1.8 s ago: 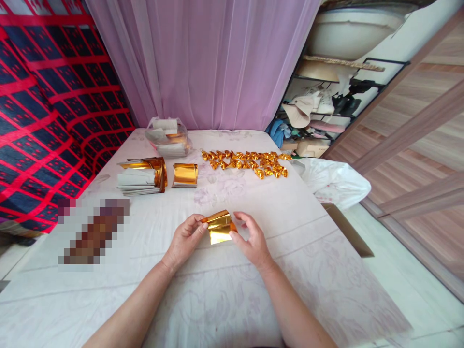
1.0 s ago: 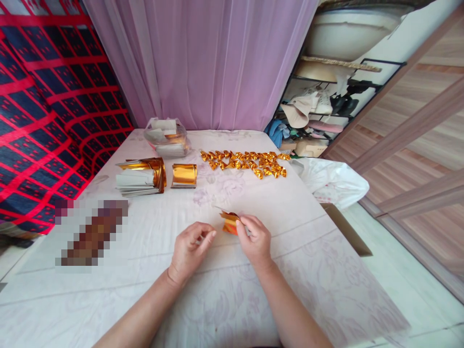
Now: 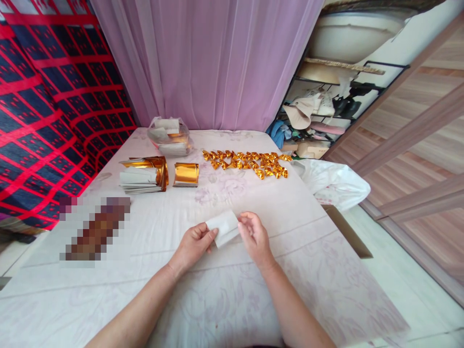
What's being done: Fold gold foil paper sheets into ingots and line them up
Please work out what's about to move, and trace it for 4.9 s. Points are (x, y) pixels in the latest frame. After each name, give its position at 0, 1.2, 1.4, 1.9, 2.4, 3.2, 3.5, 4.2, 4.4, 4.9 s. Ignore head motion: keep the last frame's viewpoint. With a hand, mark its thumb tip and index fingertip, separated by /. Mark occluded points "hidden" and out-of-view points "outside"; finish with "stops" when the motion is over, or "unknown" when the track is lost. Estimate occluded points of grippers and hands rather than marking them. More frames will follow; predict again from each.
left hand: (221, 229)/(211, 241) (226, 255)/(229, 237) (225, 256)/(230, 238) (224, 246)/(226, 240) (219, 236)/(217, 239) (231, 258)/(233, 240) stops
right hand: (240, 224)/(239, 217) (246, 250)/(232, 236) (244, 246)/(231, 236) (235, 237)/(232, 239) (236, 233)/(235, 239) (235, 231)/(237, 236) stops

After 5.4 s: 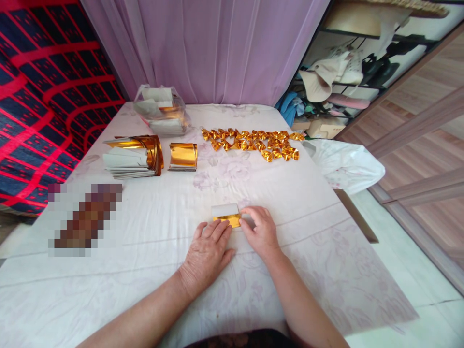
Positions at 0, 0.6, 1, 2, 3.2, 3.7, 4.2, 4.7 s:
left hand: (232, 247)/(232, 229) (233, 246)/(232, 228) (233, 247)/(232, 229) (232, 249)/(230, 228) (232, 247)/(230, 229) (232, 246)/(233, 228) (227, 248)/(228, 231) (216, 249)/(219, 232)

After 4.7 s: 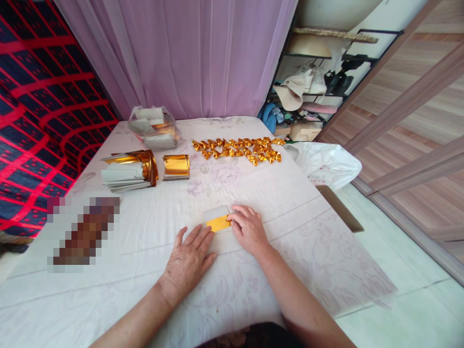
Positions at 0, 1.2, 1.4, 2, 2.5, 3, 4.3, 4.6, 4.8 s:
gold foil paper sheet: (217, 219) (219, 217) (219, 217) (220, 216) (220, 217) (219, 216) (226, 217) stops
left hand: (213, 249)/(214, 234) (213, 242)/(214, 229) (213, 241)/(215, 229) (222, 240)/(225, 228) (211, 242)/(214, 229) (214, 243)/(215, 229) (218, 229)/(222, 222) (221, 230)/(222, 223) (223, 230)/(221, 223)
right hand: (234, 221)/(227, 219) (226, 244)/(223, 221) (229, 243)/(227, 220) unknown

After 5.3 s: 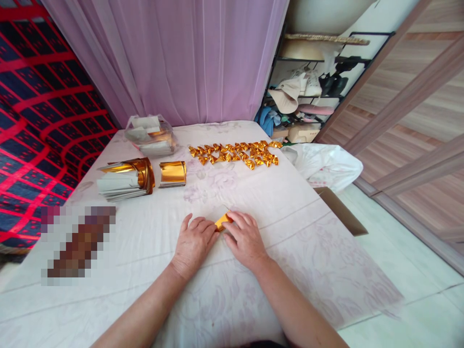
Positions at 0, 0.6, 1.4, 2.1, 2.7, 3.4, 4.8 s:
right hand: (226, 233)/(221, 227) (225, 230)/(222, 233) (227, 225)/(227, 229) stops

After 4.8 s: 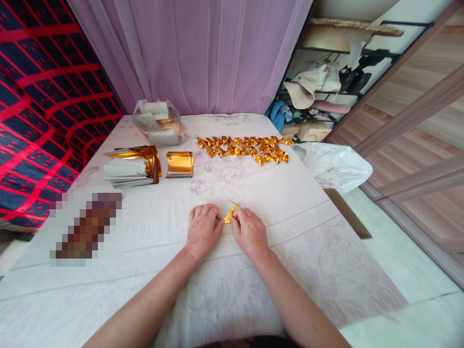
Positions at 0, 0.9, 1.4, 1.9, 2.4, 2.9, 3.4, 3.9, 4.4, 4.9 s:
left hand: (221, 220)/(220, 220) (219, 221)/(221, 220) (224, 218)/(221, 216) (218, 220)/(220, 217) (225, 223)/(228, 222) (229, 226)/(230, 223) (226, 228)/(228, 221) (228, 227)/(226, 221) (226, 225)/(224, 221) (223, 222)/(223, 220)
right hand: (233, 218)/(234, 219) (238, 219)/(235, 221) (237, 219)/(235, 221) (238, 219)/(235, 222) (237, 219)/(234, 221) (241, 217)/(237, 218) (249, 220)/(239, 213) (242, 223)/(235, 219) stops

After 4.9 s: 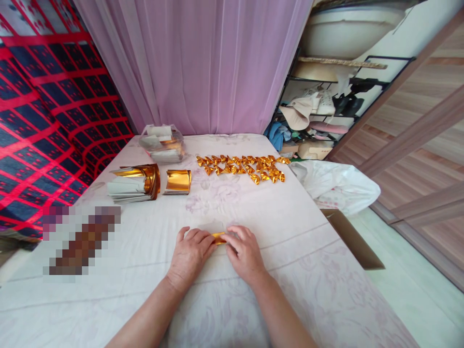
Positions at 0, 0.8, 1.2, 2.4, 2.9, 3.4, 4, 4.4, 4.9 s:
gold foil paper sheet: (218, 238) (210, 244) (210, 243) stops
left hand: (214, 242)/(215, 240) (205, 256)/(210, 251) (205, 265)/(211, 251) (207, 265)/(213, 249) stops
right hand: (231, 244)/(219, 237) (216, 257)/(212, 257) (218, 251)/(216, 253) (219, 245)/(220, 250) stops

